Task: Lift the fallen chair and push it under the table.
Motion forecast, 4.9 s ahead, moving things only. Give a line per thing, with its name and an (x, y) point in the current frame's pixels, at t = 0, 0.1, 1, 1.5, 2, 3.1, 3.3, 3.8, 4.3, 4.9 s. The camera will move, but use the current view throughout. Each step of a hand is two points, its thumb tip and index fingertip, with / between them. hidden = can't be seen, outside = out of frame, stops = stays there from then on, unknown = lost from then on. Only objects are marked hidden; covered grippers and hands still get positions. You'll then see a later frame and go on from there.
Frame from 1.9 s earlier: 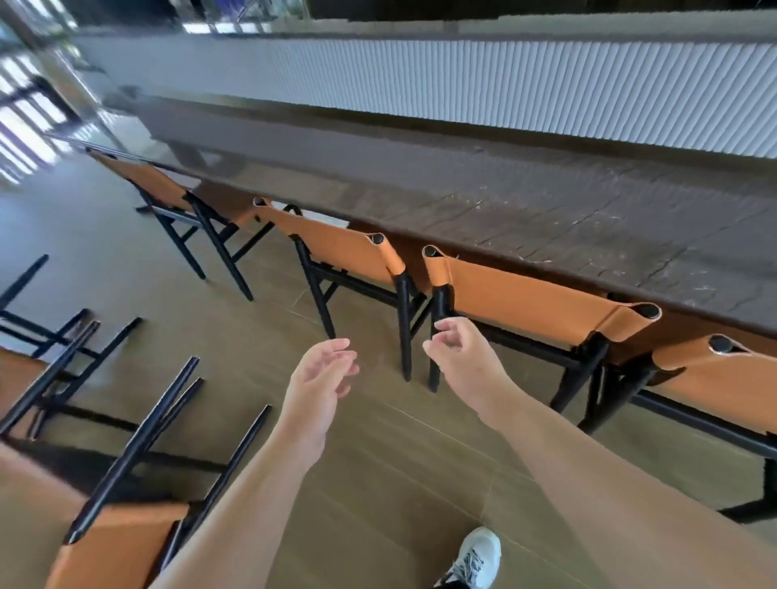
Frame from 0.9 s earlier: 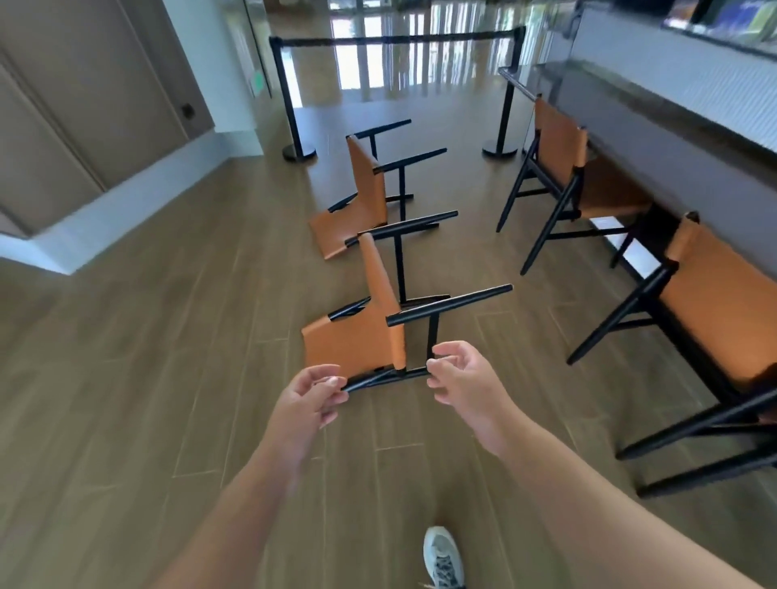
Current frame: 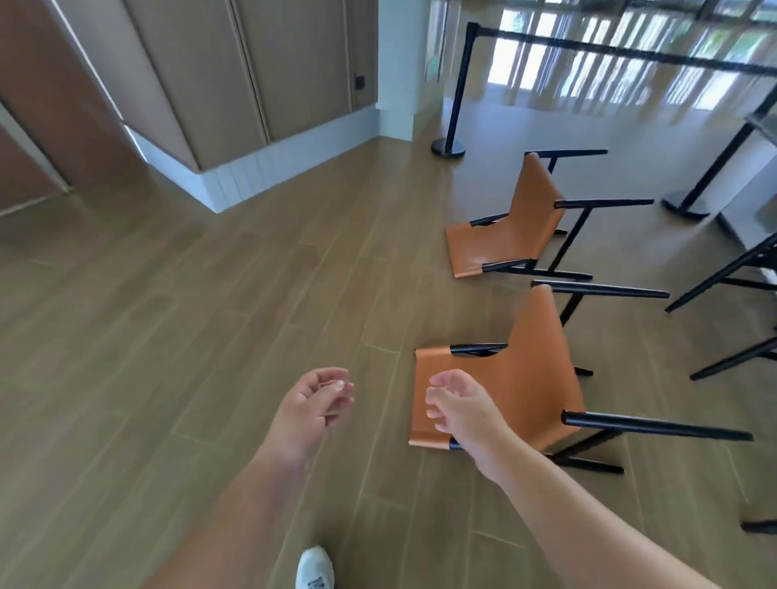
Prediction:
left hand: (338, 387)/(346, 378) (302, 355)/(310, 346) (346, 181)/(354, 180) (464, 182)/(471, 182) (497, 211)/(505, 215) (435, 355)/(438, 359) (429, 365)/(435, 368) (415, 369)/(439, 376) (415, 369)/(435, 383) (420, 362)/(439, 375)
right hand: (432, 391)/(426, 383) (396, 368)/(390, 363) (413, 200)/(410, 200) (518, 215)/(514, 214) (531, 251)/(530, 250) (435, 386)/(441, 390) (424, 398)/(433, 402) (413, 422)/(434, 408) (417, 417)/(432, 402) (418, 412)/(436, 394)

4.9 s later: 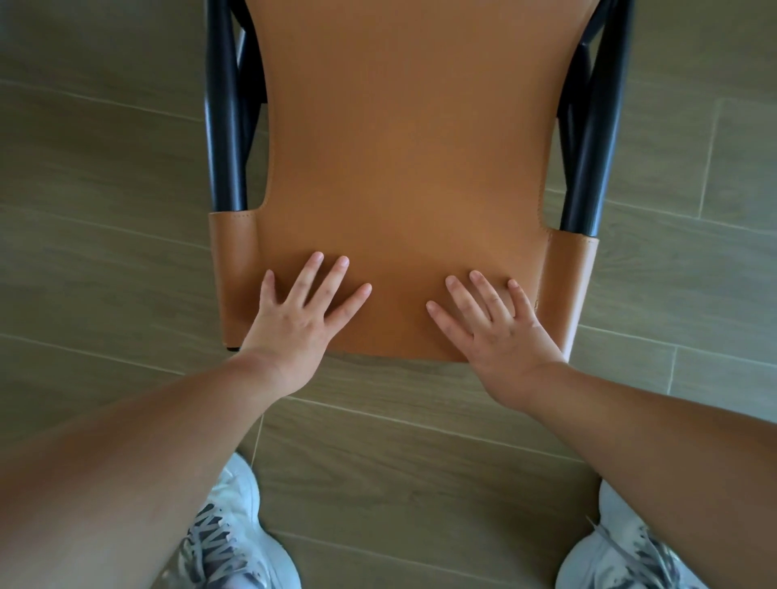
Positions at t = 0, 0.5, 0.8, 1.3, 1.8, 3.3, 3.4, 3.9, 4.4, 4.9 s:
orange leather chair with black frame: (407, 121) outside outside hidden hidden hidden hidden hidden hidden hidden
left hand: (303, 341)/(361, 281) (224, 275)/(346, 165) outside unknown
right hand: (485, 351)/(439, 294) (597, 309)/(478, 194) outside unknown

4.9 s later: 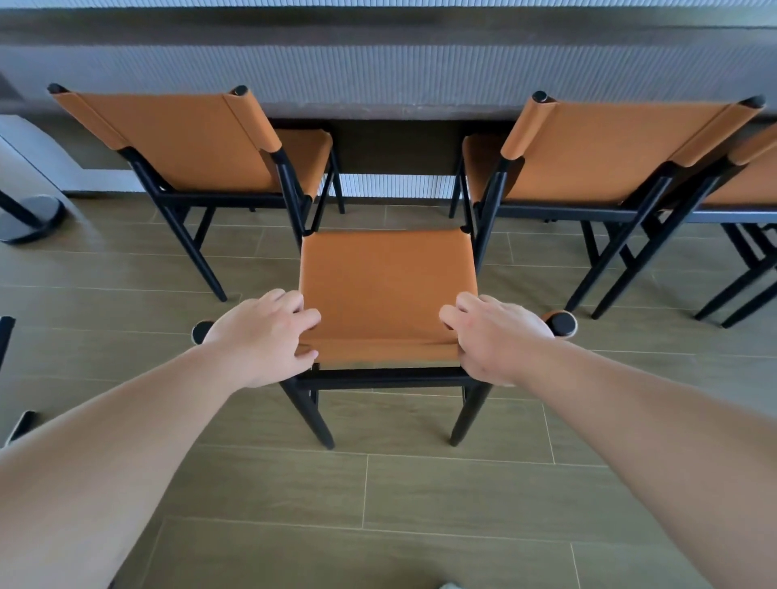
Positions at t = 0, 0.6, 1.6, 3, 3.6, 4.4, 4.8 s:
orange leather chair with black frame: (386, 322) (382, 296) (371, 167) (374, 86) (394, 79) (370, 68) (388, 70)
left hand: (317, 347)/(312, 325) (319, 319)/(298, 284) (310, 147)/(286, 108) (321, 50)/(296, 3) (340, 38)/(315, 2) (326, 29)/outside (340, 40)/(325, 10)
right hand: (468, 340)/(456, 333) (451, 323)/(455, 287) (432, 143)/(461, 115) (411, 43)/(431, 21) (427, 35)/(444, 16) (411, 33)/(433, 22) (427, 36)/(448, 26)

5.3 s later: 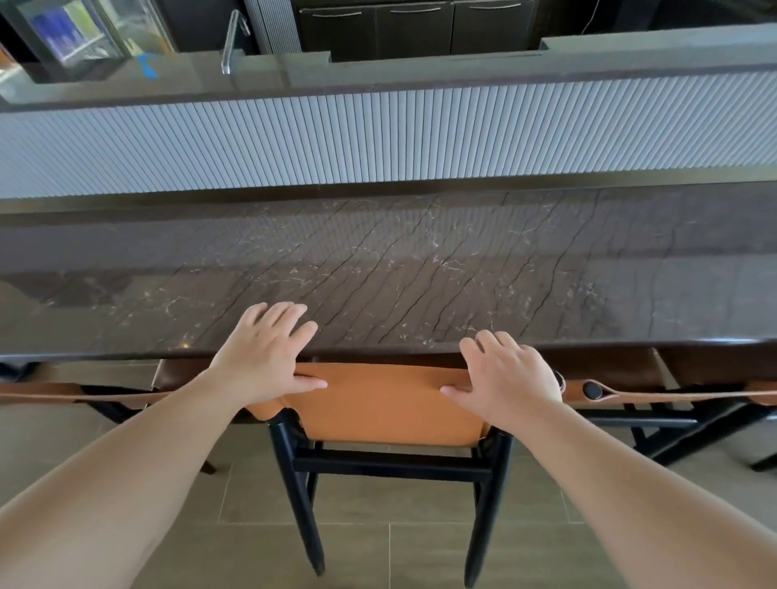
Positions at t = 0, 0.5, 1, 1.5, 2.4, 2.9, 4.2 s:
orange leather chair with black frame: (391, 419) (378, 413) (406, 417) (373, 410) (405, 409) (374, 396) (404, 385)
left hand: (321, 383)/(300, 330) (312, 371)/(297, 315) (347, 391)/(320, 343) (313, 375)/(293, 327) (350, 392)/(327, 347) (314, 373)/(292, 332) (348, 372)/(333, 329)
right hand: (443, 383)/(467, 355) (426, 378)/(454, 350) (458, 380)/(482, 345) (425, 387)/(448, 363) (459, 379)/(483, 353) (421, 380)/(445, 360) (458, 359)/(485, 338)

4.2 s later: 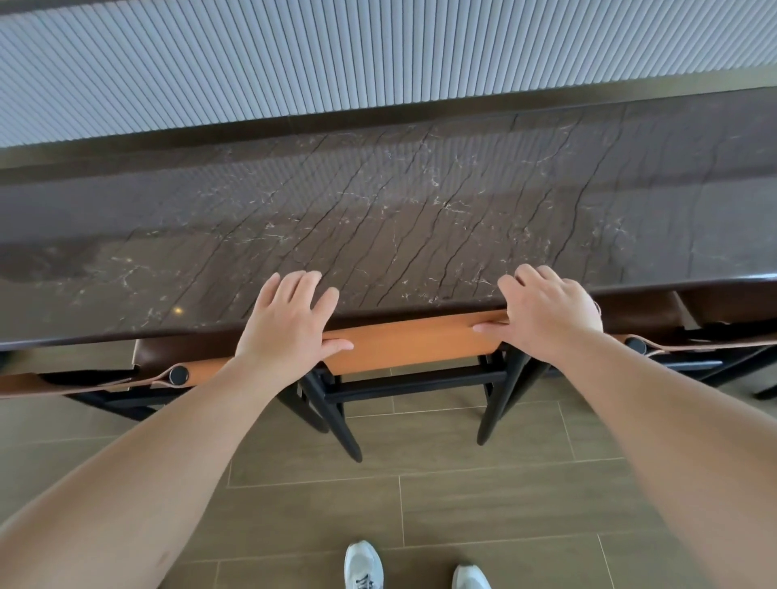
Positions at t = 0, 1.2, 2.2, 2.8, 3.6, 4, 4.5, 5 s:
orange leather chair with black frame: (410, 352) (386, 366) (398, 357) (396, 328) stops
left hand: (345, 346)/(322, 296) (305, 372)/(276, 323) (337, 362)/(322, 308) (351, 449)/(321, 392) outside unknown
right hand: (475, 322)/(505, 294) (435, 376)/(463, 361) (459, 350)/(480, 328) (448, 413)/(458, 353) outside unknown

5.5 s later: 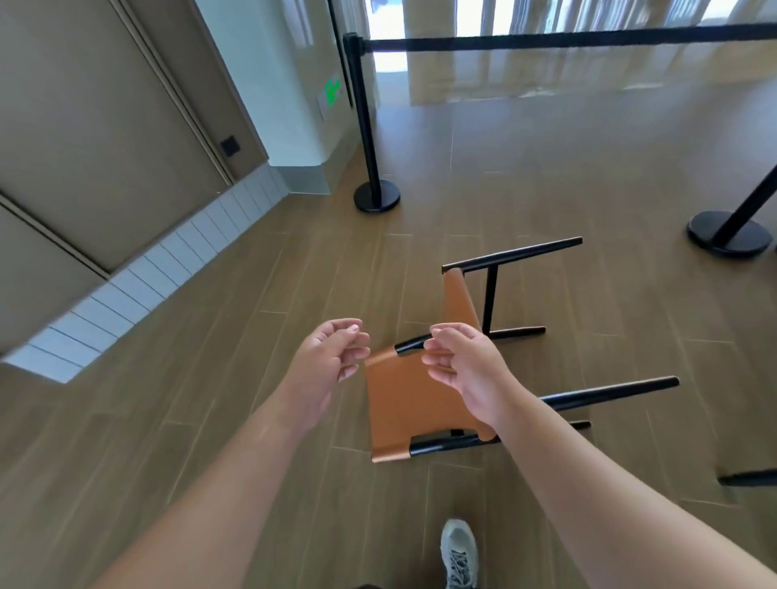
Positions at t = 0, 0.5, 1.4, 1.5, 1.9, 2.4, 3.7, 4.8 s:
left hand: (351, 332)/(360, 326) (307, 280)/(318, 279) (275, 233)/(289, 230) (276, 236)/(290, 233) (309, 251)/(320, 255) (338, 263)/(345, 266) (379, 388)/(388, 386) (372, 385)/(390, 386)
right hand: (436, 333)/(428, 332) (375, 288)/(370, 290) (312, 253)/(314, 250) (312, 268)/(315, 264) (324, 290)/(327, 289) (332, 297)/(334, 295) (373, 419)/(390, 416) (376, 435)/(393, 417)

